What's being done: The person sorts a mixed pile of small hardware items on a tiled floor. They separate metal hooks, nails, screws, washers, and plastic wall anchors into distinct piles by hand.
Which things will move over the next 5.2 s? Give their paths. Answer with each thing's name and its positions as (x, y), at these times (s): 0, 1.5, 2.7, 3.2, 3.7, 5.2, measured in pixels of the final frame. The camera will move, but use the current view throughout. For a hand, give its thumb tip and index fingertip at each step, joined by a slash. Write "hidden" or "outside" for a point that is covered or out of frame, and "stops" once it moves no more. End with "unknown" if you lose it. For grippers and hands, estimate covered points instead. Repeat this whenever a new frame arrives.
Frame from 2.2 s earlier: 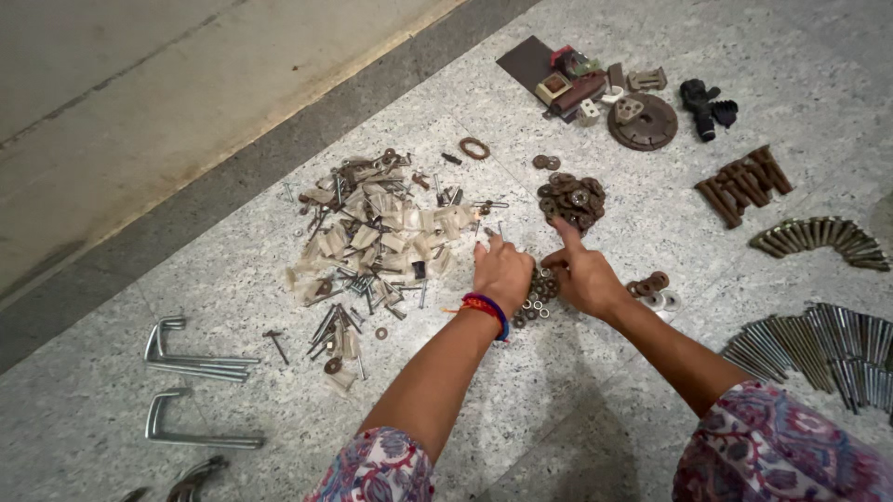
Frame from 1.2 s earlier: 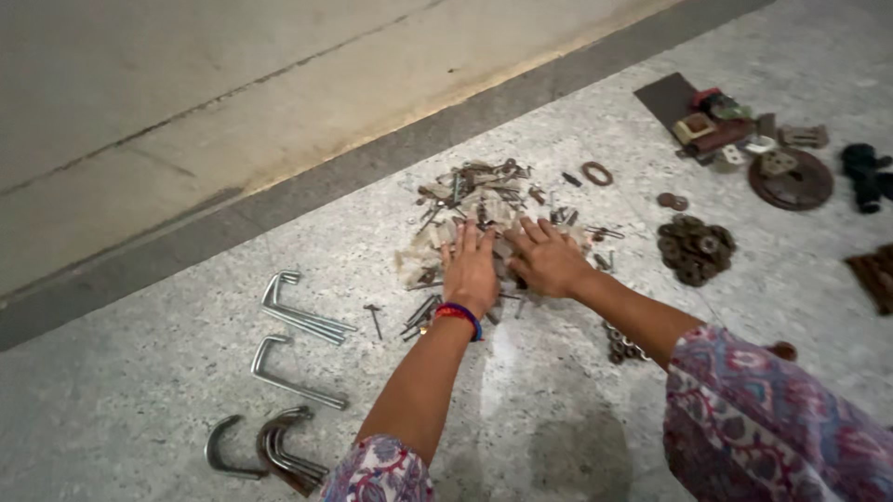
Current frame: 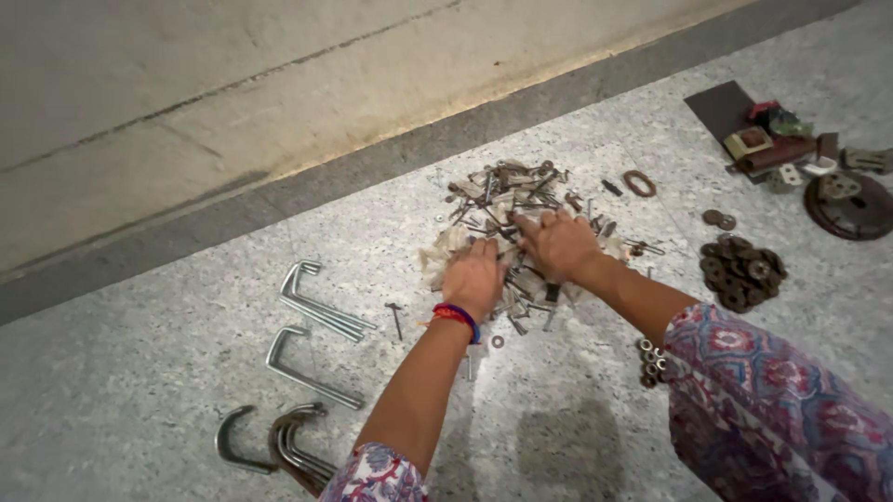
mixed pile of nails, screws and plastic anchors: (513, 234) (534, 246) (534, 246) (534, 246) (514, 220) (518, 226)
rusty flat washer: hidden (583, 236) (716, 228) hidden hidden hidden
left hand: (504, 265)/(491, 245) (556, 234)/(553, 221) (641, 260)/(646, 261) (534, 238)/(534, 225) (482, 227)/(486, 183) (494, 216)/(484, 201)
right hand: (519, 245)/(520, 216) (590, 238)/(585, 227) (719, 232)/(727, 232) (576, 247)/(578, 219) (499, 196)/(510, 156) (518, 205)/(501, 188)

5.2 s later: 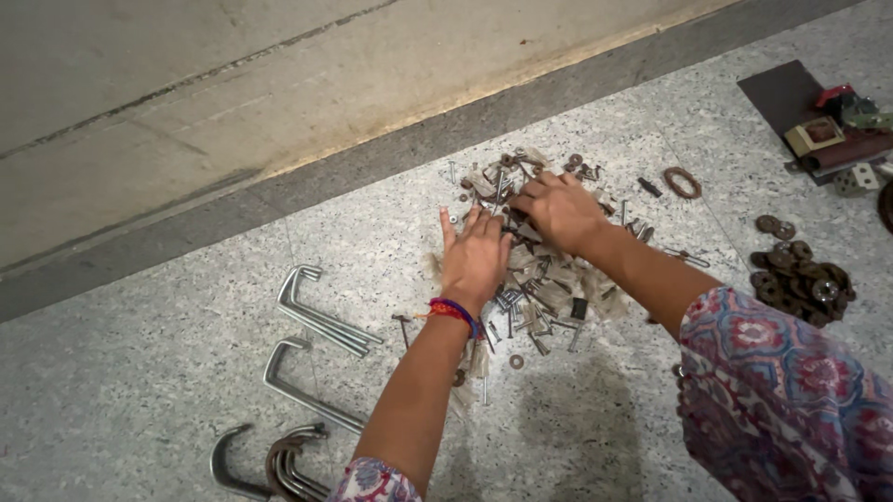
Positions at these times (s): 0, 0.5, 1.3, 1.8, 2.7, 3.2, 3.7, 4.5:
large dark rusty washer: hidden hidden (705, 245) (829, 285) hidden hidden hidden hidden
small rusty washer: hidden hidden (682, 248) (731, 294) (858, 370) (883, 425) hidden hidden
left hand: (508, 235)/(496, 218) (514, 240)/(500, 211) (680, 253)/(670, 246) (729, 302)/(714, 292) (853, 370)/(842, 360) (854, 445)/outside (734, 384)/(747, 353) (494, 260)/(485, 256)
right hand: (535, 223)/(516, 203) (535, 210)/(533, 202) (715, 249)/(699, 246) (847, 286)/(840, 287) (871, 394)/(839, 389) outside (815, 376)/(813, 372) (551, 262)/(570, 212)

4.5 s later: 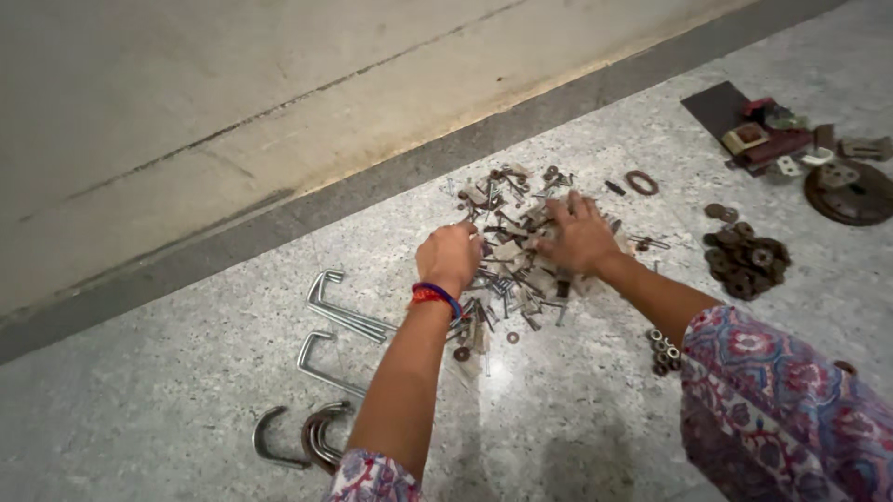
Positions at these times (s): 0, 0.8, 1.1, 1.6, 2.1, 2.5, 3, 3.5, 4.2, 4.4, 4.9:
small metal nut: hidden hidden (536, 144) (532, 192) (644, 281) (663, 321) hidden hidden hidden hidden hidden
left hand: (480, 240)/(473, 238) (479, 189)/(482, 177) (484, 196)/(489, 181) (509, 217)/(518, 197) (608, 289)/(636, 277) (638, 322)/(649, 311) (616, 326)/(623, 320) (604, 318)/(607, 313) (528, 258)/(523, 217) (511, 222)/(503, 185) (509, 204)/(478, 171)
right hand: (536, 244)/(551, 198) (548, 145)/(541, 131) (542, 154)/(533, 147) (540, 198)/(537, 189) (658, 295)/(653, 283) (684, 321)/(664, 309) (692, 329)/(656, 318) (699, 337)/(661, 324) (592, 250)/(577, 235) (559, 210)/(553, 199) (525, 173)/(514, 161)

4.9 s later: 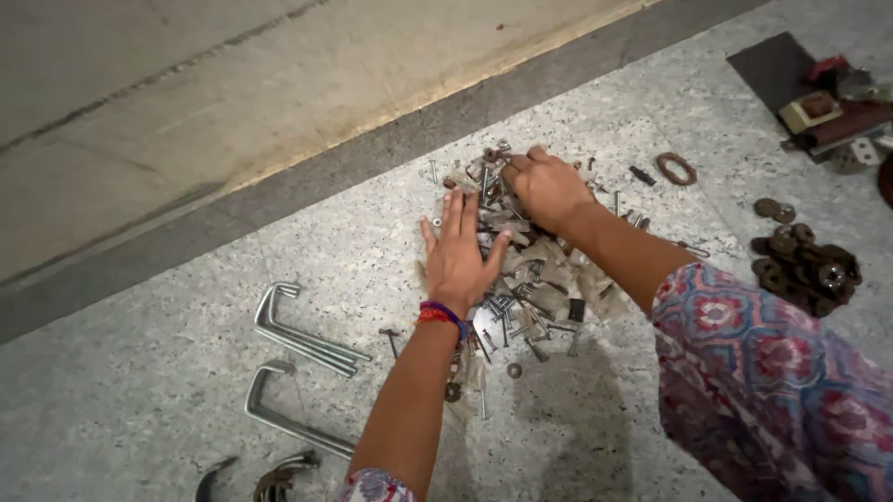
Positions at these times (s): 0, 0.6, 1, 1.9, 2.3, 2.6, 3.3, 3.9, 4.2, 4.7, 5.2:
small metal nut: (507, 170) (563, 196) (654, 295) (695, 358) hidden hidden hidden hidden hidden hidden hidden
small metal nut: hidden hidden hidden hidden hidden hidden (530, 175) (530, 227) (599, 283) (693, 340) (697, 364)
left hand: (508, 233)/(469, 191) (572, 269)/(531, 208) (662, 363)/(640, 288) (653, 383)/(644, 365) (578, 310)/(573, 295) (495, 279)/(488, 246) (498, 228)/(469, 194) (513, 266)/(510, 213) (593, 300)/(582, 259) (698, 381)/(675, 362) (660, 387)/(630, 371)
right hand: (526, 190)/(513, 176) (583, 220)/(571, 198) (668, 311)/(659, 296) (707, 358)/(692, 343) (644, 311)/(622, 279) (581, 287)/(565, 257) (528, 186)/(529, 173) (536, 235)/(533, 222) (612, 289)/(603, 281) (700, 345)/(694, 332) (712, 367)/(697, 358)

